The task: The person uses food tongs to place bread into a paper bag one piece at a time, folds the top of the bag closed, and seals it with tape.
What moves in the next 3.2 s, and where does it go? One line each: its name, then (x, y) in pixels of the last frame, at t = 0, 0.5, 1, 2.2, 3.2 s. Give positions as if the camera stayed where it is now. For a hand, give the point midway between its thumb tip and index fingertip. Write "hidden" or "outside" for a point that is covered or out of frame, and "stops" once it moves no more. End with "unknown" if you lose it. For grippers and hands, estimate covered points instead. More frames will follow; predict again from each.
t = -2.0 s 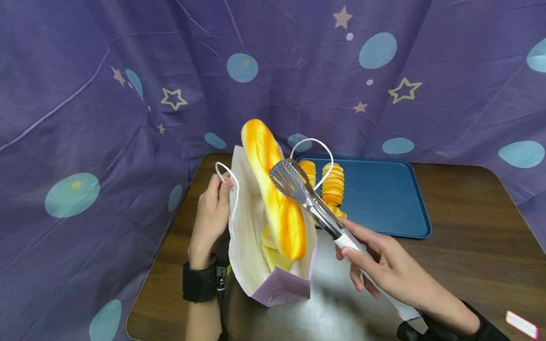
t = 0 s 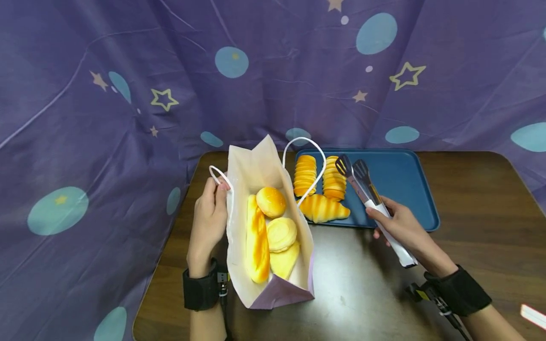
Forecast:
metal tongs with white handle: (373, 204) (365, 208) (358, 211) (368, 205) (401, 182)
ridged spiral bread roll: (334, 178) (334, 178) (334, 178) (338, 168) (354, 113)
right hand: (377, 201) (368, 206) (364, 209) (372, 204) (408, 190)

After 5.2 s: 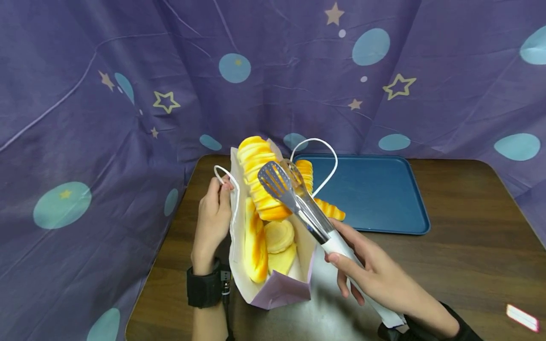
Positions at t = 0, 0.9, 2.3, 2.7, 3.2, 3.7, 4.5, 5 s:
metal tongs with white handle: (326, 237) (364, 208) (340, 208) (333, 208) (333, 212) (333, 211) (353, 203) (372, 191)
ridged spiral bread roll: (264, 178) (271, 207) stops
ridged spiral bread roll: (305, 175) (305, 175) (305, 175) (305, 175) (305, 175) (305, 177) (321, 162) (335, 136)
right hand: (330, 238) (373, 212) (344, 208) (337, 209) (336, 212) (338, 212) (356, 203) (376, 193)

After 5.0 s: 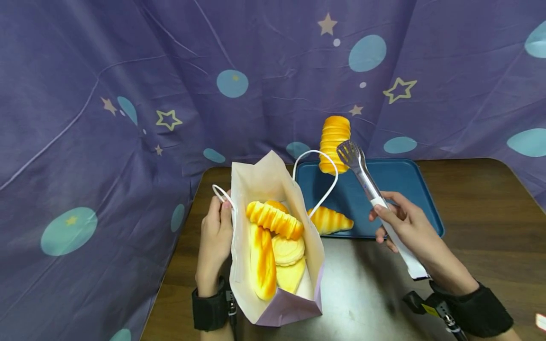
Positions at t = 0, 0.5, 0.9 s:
metal tongs with white handle: (377, 199) (403, 189) (392, 209)
ridged spiral bread roll: (334, 145) (347, 103) (317, 115)
right hand: (381, 201) (411, 197) (403, 215)

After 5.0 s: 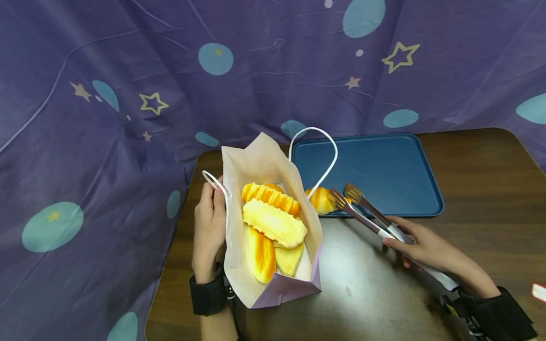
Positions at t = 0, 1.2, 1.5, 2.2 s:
metal tongs with white handle: (386, 229) (385, 232) (384, 231) (423, 200)
croissant: (324, 201) (325, 200) (323, 196) (350, 147)
right hand: (390, 228) (387, 233) (388, 233) (429, 204)

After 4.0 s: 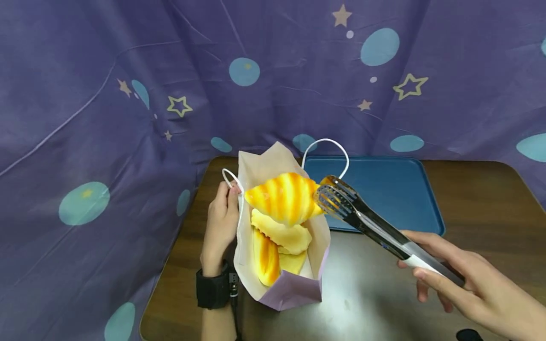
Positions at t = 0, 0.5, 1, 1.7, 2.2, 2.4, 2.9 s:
metal tongs with white handle: (401, 246) (389, 262) (413, 232) (391, 202) (378, 201) stops
croissant: (287, 198) (284, 257) stops
left hand: (241, 190) (239, 191) (240, 191) (238, 192) (239, 192) (239, 192) (226, 181)
right hand: (412, 256) (404, 266) (429, 242) (403, 208) (391, 206) stops

